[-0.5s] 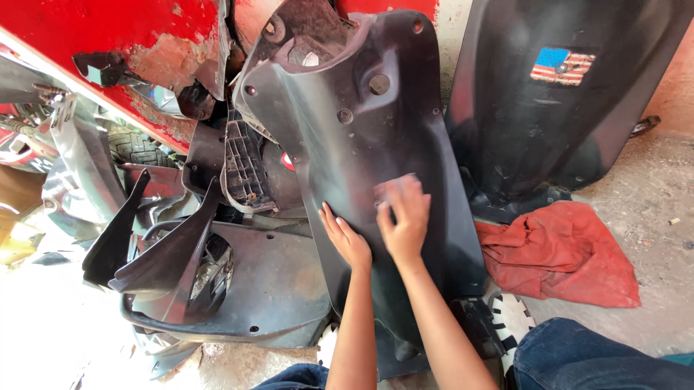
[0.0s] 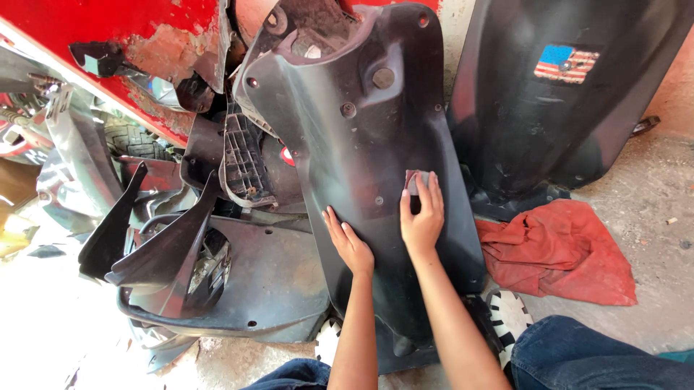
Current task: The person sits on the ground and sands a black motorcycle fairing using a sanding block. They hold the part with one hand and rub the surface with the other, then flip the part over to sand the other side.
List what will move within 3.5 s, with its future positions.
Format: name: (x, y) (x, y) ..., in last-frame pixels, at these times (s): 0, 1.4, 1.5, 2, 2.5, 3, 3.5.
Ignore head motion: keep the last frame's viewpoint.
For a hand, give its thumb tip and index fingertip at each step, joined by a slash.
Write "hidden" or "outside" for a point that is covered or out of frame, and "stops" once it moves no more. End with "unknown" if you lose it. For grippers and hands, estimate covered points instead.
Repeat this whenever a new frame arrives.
small reddish sanding block: (416, 182) (417, 190) (412, 193) (395, 207) (393, 220) (386, 221) (413, 224)
right hand: (402, 193)/(413, 177) (391, 207)/(397, 193) (397, 204)/(405, 189) (384, 221)/(390, 207) (386, 233)/(391, 220) (384, 236)/(388, 224) (404, 237)/(412, 223)

